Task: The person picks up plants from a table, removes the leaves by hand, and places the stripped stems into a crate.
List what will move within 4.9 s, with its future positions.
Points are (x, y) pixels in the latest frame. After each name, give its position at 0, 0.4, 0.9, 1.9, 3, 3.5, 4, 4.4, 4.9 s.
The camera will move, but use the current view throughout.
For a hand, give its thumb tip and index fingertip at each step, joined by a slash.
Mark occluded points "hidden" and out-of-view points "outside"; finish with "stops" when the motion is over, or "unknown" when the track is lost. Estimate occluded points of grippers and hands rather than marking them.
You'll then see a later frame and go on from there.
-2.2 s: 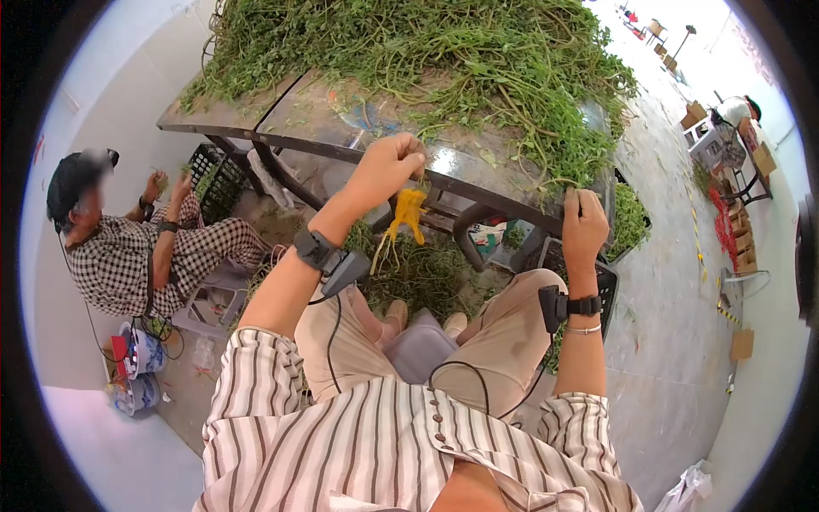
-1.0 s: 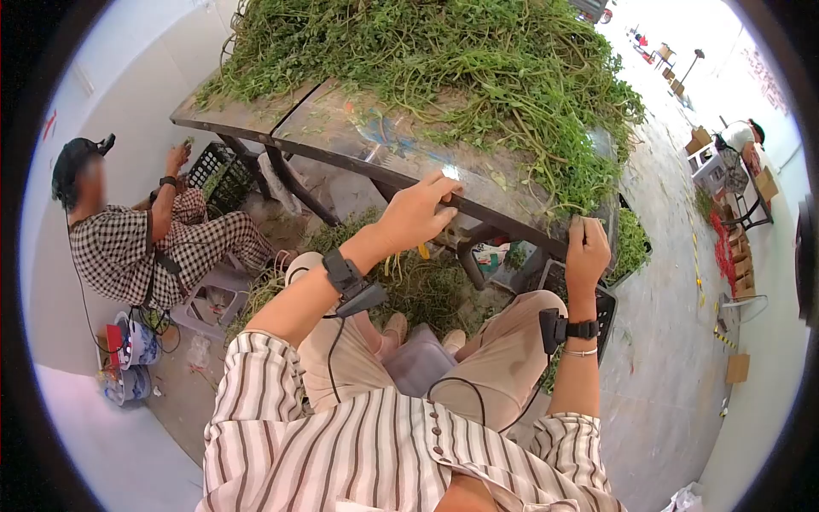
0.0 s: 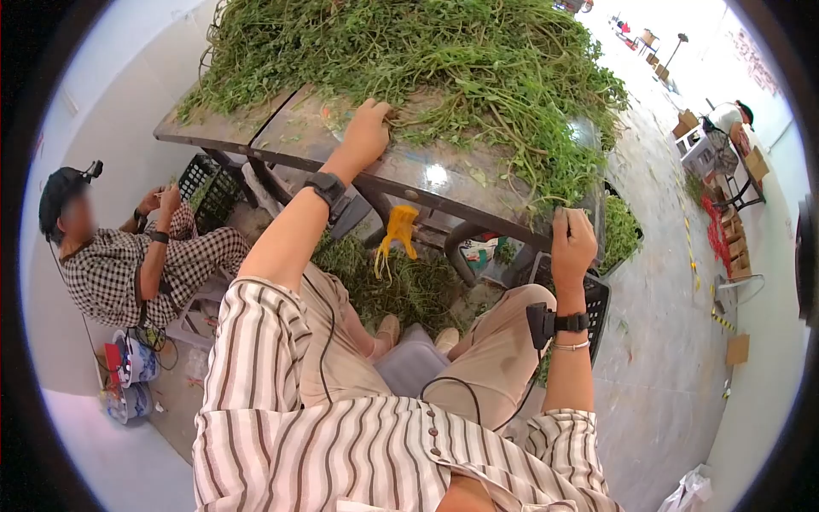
branching green plant stem: (412, 119) (378, 105) (376, 106) (397, 126) (388, 123) (371, 118) (367, 114) (363, 106) (379, 116)
left hand: (382, 125)/(390, 109) (354, 95)/(353, 73) (359, 101)/(362, 85) (386, 119)/(388, 126) (388, 134)/(377, 125) (380, 129)/(373, 131) (378, 121)/(367, 131) (373, 110)/(365, 124) (391, 120)/(386, 131)

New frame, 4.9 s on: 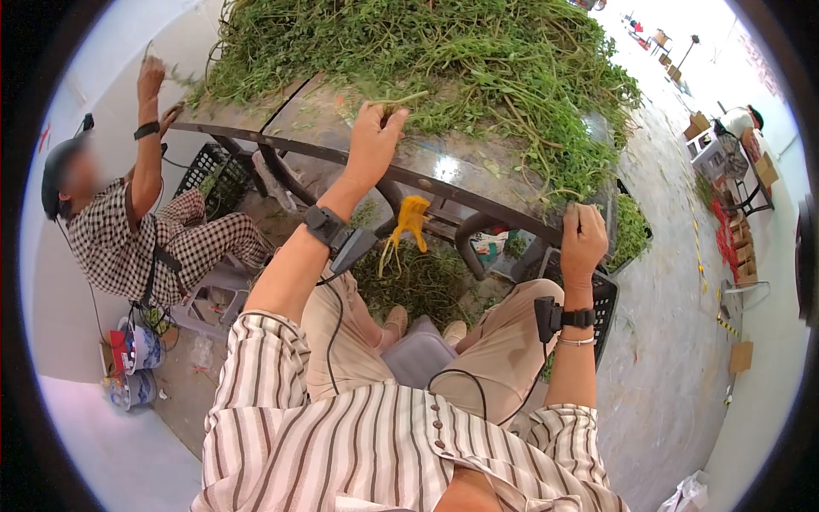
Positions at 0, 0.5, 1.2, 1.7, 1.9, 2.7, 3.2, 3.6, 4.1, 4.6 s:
branching green plant stem: (394, 105) (388, 89) (396, 93) (391, 97) (394, 111) (390, 238) (382, 251) (386, 254) stops
left hand: (406, 109)/(400, 120) (400, 88)/(396, 102) (405, 93)/(400, 110) (374, 74)/(378, 91) (379, 85)/(379, 101) (363, 219)/(363, 231) (382, 259)/(383, 267) (380, 269)/(386, 266) (398, 270)/(399, 271) (398, 274)/(396, 278)
right hand: (573, 208)/(574, 212) (572, 205)/(573, 210) (572, 206)/(574, 213) (573, 208)/(574, 214) (573, 209)/(575, 214) (549, 209)/(547, 206) (415, 263)/(397, 237) (423, 261)/(418, 248) (434, 246)/(429, 240) (448, 226)/(434, 220)

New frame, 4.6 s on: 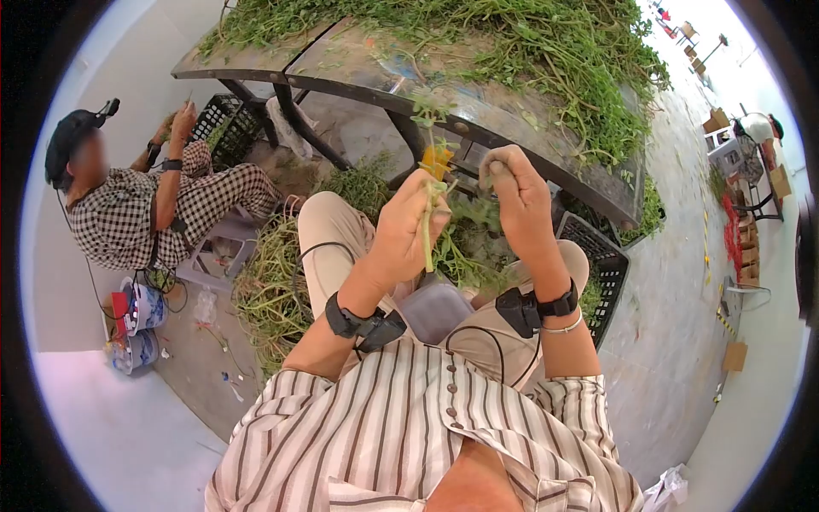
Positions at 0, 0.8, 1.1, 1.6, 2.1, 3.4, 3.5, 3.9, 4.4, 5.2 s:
branching green plant stem: (438, 192) (447, 197) (418, 210) (419, 192) (427, 190) (443, 182) (450, 183) (444, 185) (442, 186) (450, 189)
handful of plucked leaves: (489, 179) (485, 197) (515, 195) (494, 204) (466, 213) (463, 219) (467, 218) (468, 220) stops
left hand: (448, 210)/(439, 217) (461, 207)/(450, 214) (410, 175)/(412, 179) (397, 154)/(404, 163) (421, 160)/(421, 172) (444, 182)/(447, 178) (450, 188)/(452, 181) (442, 184)/(442, 182) (439, 178)/(434, 178) (459, 193)/(451, 189)
right hand: (494, 168)/(480, 161) (465, 195)/(463, 187) (523, 159)/(508, 156) (486, 186)/(481, 184) (438, 221)/(447, 203) (450, 218)/(460, 211) (454, 214)/(466, 209) (456, 220)/(462, 219) (454, 219)/(460, 207) (461, 220)/(463, 212)

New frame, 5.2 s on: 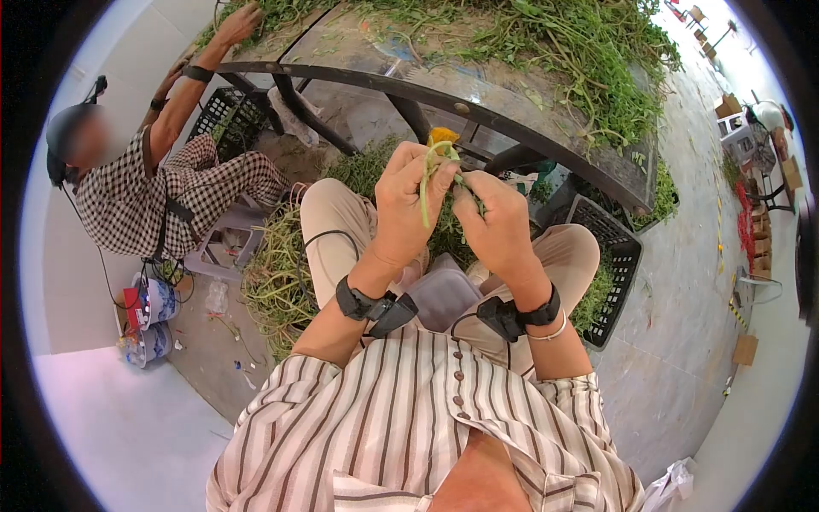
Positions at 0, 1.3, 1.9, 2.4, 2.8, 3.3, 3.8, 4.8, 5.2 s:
branching green plant stem: (448, 164) (429, 157) (430, 156) (433, 156) (419, 145) (424, 143) (435, 152) (421, 154) (425, 151)
handful of plucked leaves: (473, 200) (498, 200) (503, 212) (495, 208) (522, 205) (492, 211) (485, 214) (507, 221) (490, 226)
left hand: (456, 167)/(449, 163) (403, 132)/(409, 136) (406, 135)/(411, 136) (407, 135)/(413, 137) (380, 121)/(388, 126) (392, 123)/(399, 126) (408, 130)/(417, 133) (374, 131)/(389, 137) (379, 128)/(392, 132)
right hand: (461, 195)/(463, 187) (496, 166)/(488, 171) (507, 168)/(506, 182) (490, 177)/(491, 182) (531, 164)/(523, 172) (485, 194)/(493, 178) (472, 205)/(477, 197) (512, 190)/(499, 190) (472, 220)/(470, 197)

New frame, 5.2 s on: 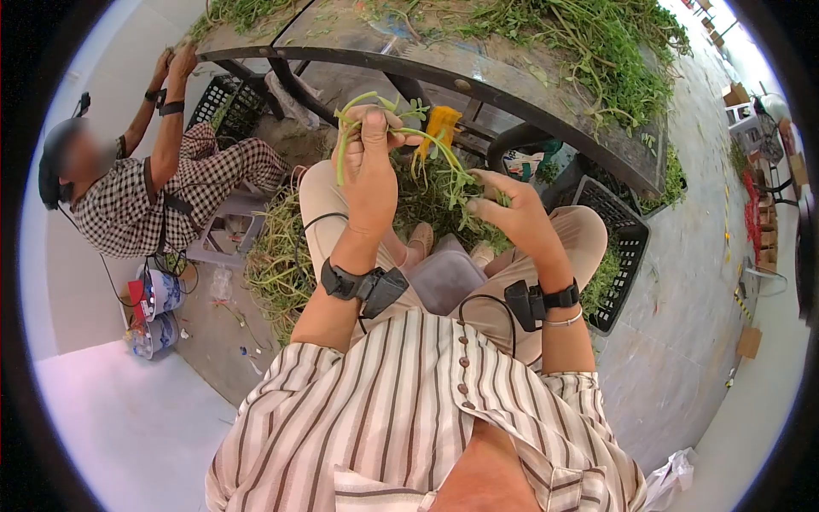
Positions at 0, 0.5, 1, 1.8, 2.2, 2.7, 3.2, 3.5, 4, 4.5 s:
branching green plant stem: (422, 134) (422, 136) (417, 127) (441, 140) (444, 143) (453, 152) (444, 147) (436, 148) (448, 152) (450, 158)
handful of plucked leaves: (493, 211) (483, 214) (521, 199) (497, 185) (493, 186) (497, 187) (527, 195) (549, 191) (639, 242) (636, 289)
left hand: (371, 113)/(386, 116) (373, 111)/(389, 116) (367, 106)/(386, 115) (426, 124)/(431, 123) (429, 126)/(434, 124) (447, 136)/(449, 139) (415, 120)/(429, 129) (408, 124)/(422, 133) (415, 128)/(423, 130) (418, 131)/(424, 137)
right hand: (474, 206)/(473, 181) (473, 203)/(473, 195) (520, 186)/(523, 171) (478, 174)/(491, 154) (480, 171)/(482, 157) (488, 176)/(488, 166) (537, 152)/(528, 155) (568, 162)/(556, 157) (647, 235)/(664, 219) (661, 279)/(654, 273)

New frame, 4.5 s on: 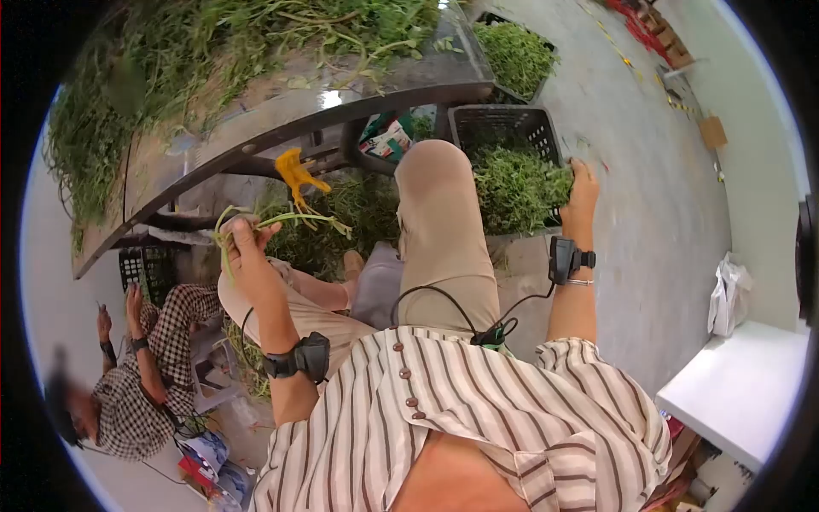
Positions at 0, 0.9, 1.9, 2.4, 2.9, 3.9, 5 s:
branching green plant stem: (279, 219) (163, 326) hidden hidden hidden hidden hidden
leafy green plant sprig: hidden hidden hidden (209, 9) outside (208, 35) (139, 74)
left hand: (237, 222)/(248, 220) (146, 329)/(152, 325) (199, 129)/(199, 154) (196, 57)/(196, 44) (214, 24)/(215, 26) (202, 53)/(208, 56) (156, 94)/(169, 88)
right hand: (574, 160)/(565, 159) (522, 141)/(515, 140) (435, 64)/(453, 80) (416, 53)/(431, 65) stops

